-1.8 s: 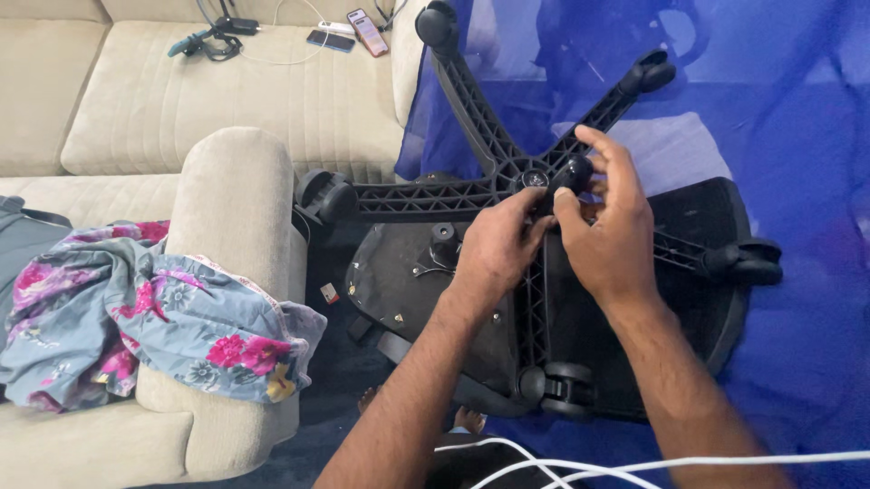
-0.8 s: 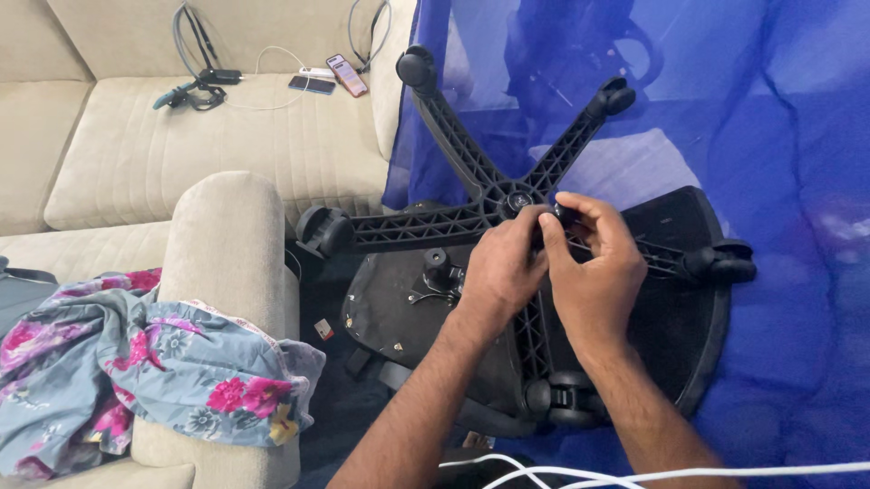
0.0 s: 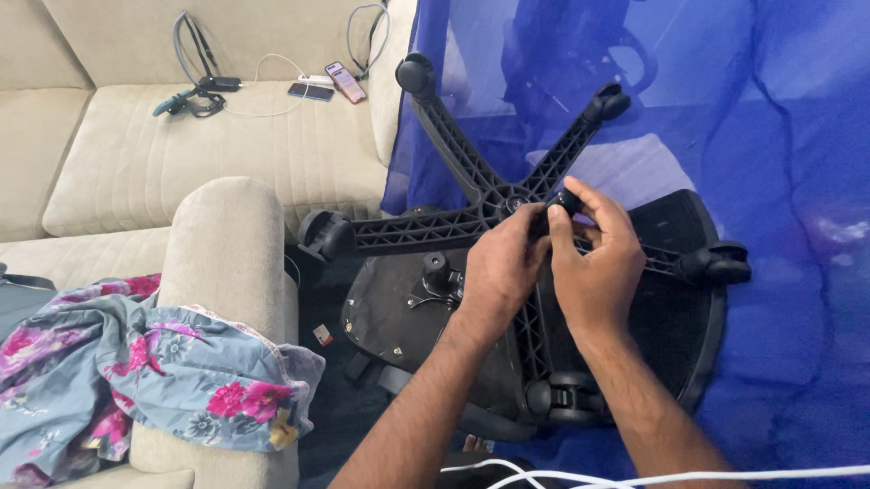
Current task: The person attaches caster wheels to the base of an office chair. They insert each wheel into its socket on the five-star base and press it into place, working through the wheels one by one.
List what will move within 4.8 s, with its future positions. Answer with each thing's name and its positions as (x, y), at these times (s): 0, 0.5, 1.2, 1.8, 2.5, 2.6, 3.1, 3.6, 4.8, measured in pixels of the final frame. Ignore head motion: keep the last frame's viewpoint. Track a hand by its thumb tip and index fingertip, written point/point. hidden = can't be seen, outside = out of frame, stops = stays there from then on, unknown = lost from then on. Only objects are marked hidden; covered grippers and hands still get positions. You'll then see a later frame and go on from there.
black-handled screwdriver: (553, 212) (553, 204) (556, 209) (559, 205) (550, 219) (553, 215) (552, 220) (546, 219) (573, 223)
left hand: (549, 241)/(541, 208) (548, 234)/(538, 198) (560, 231)/(540, 197) (560, 230)/(554, 182) (548, 247)/(545, 205) (539, 240)/(543, 206) (538, 242)/(539, 215) (537, 244)/(534, 215) (442, 270)/(495, 289)
right hand: (554, 208)/(567, 181) (543, 201)/(563, 172) (552, 202)/(559, 181) (564, 198)/(580, 172) (556, 202)/(570, 181) (566, 203)/(575, 176) (574, 210)/(576, 179) (558, 215)/(561, 184) (586, 211)/(632, 187)

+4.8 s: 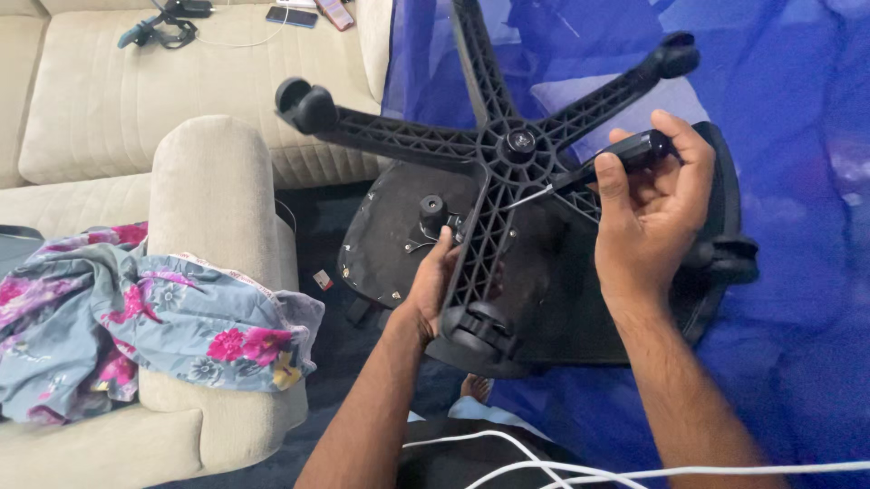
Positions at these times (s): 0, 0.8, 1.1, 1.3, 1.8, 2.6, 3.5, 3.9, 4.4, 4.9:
black-handled screwdriver: (587, 170) (495, 146) (464, 158) (456, 155) (456, 147) (453, 142) (460, 138) stops
black five-star chair base with casters: (518, 147) (507, 181) stops
left hand: (443, 224)/(498, 243) (368, 216)/(391, 209) (420, 237)/(430, 237) (436, 194)/(433, 193) (461, 170)/(446, 137) (463, 166)/(447, 121) (470, 169)/(449, 110) (468, 161)/(444, 105) (471, 150)/(448, 100) (472, 147)/(451, 103)
right hand: (602, 156)/(655, 127) (510, 137)/(552, 100) (469, 153)/(492, 108) (459, 150)/(473, 99) (461, 140)/(464, 88) (461, 135)/(469, 92) (467, 135)/(471, 90) stops

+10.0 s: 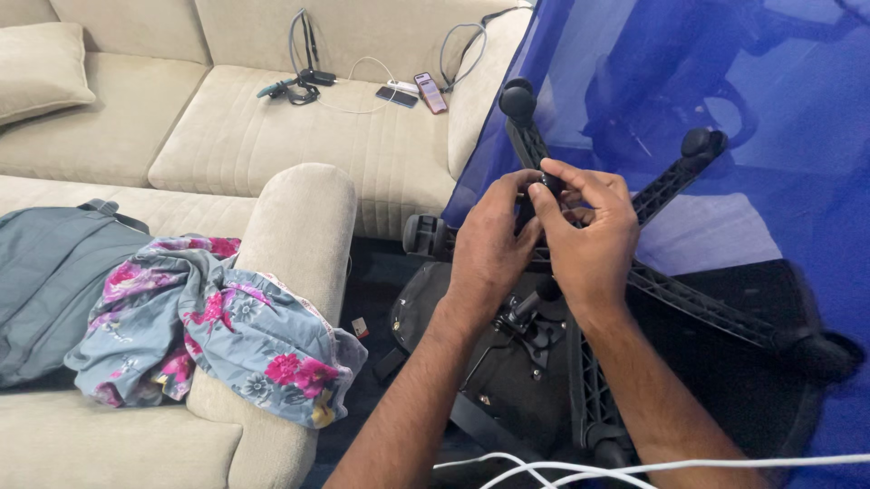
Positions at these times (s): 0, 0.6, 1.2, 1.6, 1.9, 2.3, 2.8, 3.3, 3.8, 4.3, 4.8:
black-handled screwdriver: (534, 197) (530, 193) (533, 195) (529, 195) (529, 201) (551, 208) (568, 208) (553, 208) (554, 205) stops
left hand: (542, 216)/(531, 177) (539, 214)/(530, 171) (538, 210)/(532, 171) (540, 207)/(531, 168) (533, 220)/(525, 186) (530, 248)/(529, 218) (545, 252)/(541, 212) (547, 228)/(543, 202) (561, 222)/(552, 184) (565, 215)/(556, 178) (570, 209)/(558, 176)
right hand: (536, 192)/(546, 165) (537, 194)/(546, 162) (532, 198)/(546, 168) (533, 197)/(544, 165) (538, 197)/(550, 159) (550, 209)/(583, 160) (568, 210)/(605, 165) (559, 208)/(569, 172) (566, 199)/(568, 165) (564, 196)/(579, 164) (563, 197)/(572, 166)

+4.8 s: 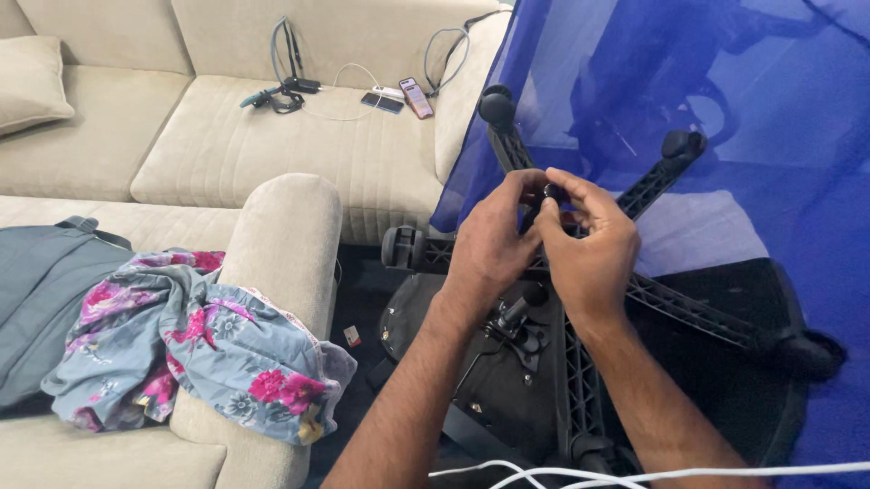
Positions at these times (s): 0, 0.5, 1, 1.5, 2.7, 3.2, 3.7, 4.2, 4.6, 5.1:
left hand: (551, 210)/(539, 178) (553, 212)/(537, 179) (552, 215)/(541, 179) (547, 215)/(535, 177) (546, 218)/(532, 179) (549, 219)/(538, 185) (550, 223)/(539, 188) (549, 230)/(538, 193) stops

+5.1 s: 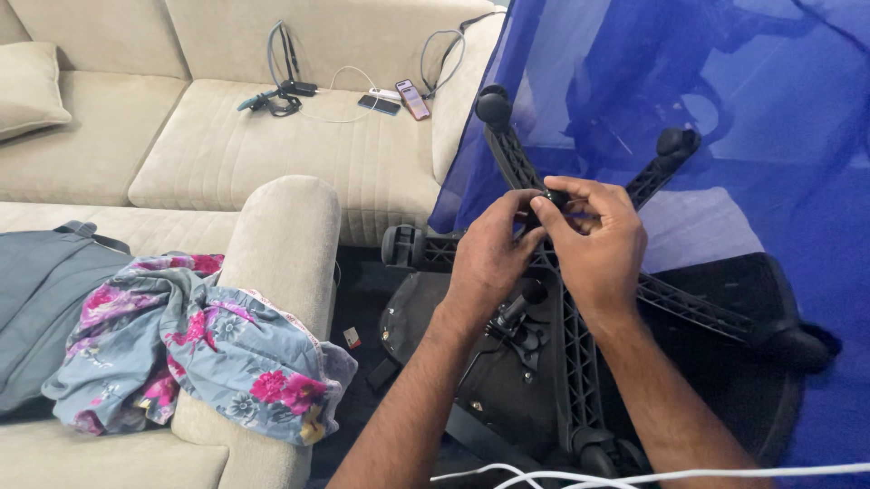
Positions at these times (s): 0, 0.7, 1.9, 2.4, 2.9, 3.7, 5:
black-handled screwdriver: (540, 208) (537, 209) (572, 217) (563, 225) (565, 219) (565, 228) (552, 231)
left hand: (545, 231)/(535, 195) (528, 237)/(524, 210) (551, 246)/(562, 211) (555, 248)/(547, 223) (565, 242)/(560, 203) (555, 249)/(548, 224) (559, 249)/(547, 228)
right hand: (541, 204)/(550, 180) (540, 209)/(545, 169) (571, 222)/(597, 177) (566, 220)/(578, 190) (574, 214)/(579, 181) (569, 210)/(592, 233) (557, 233)/(559, 231)

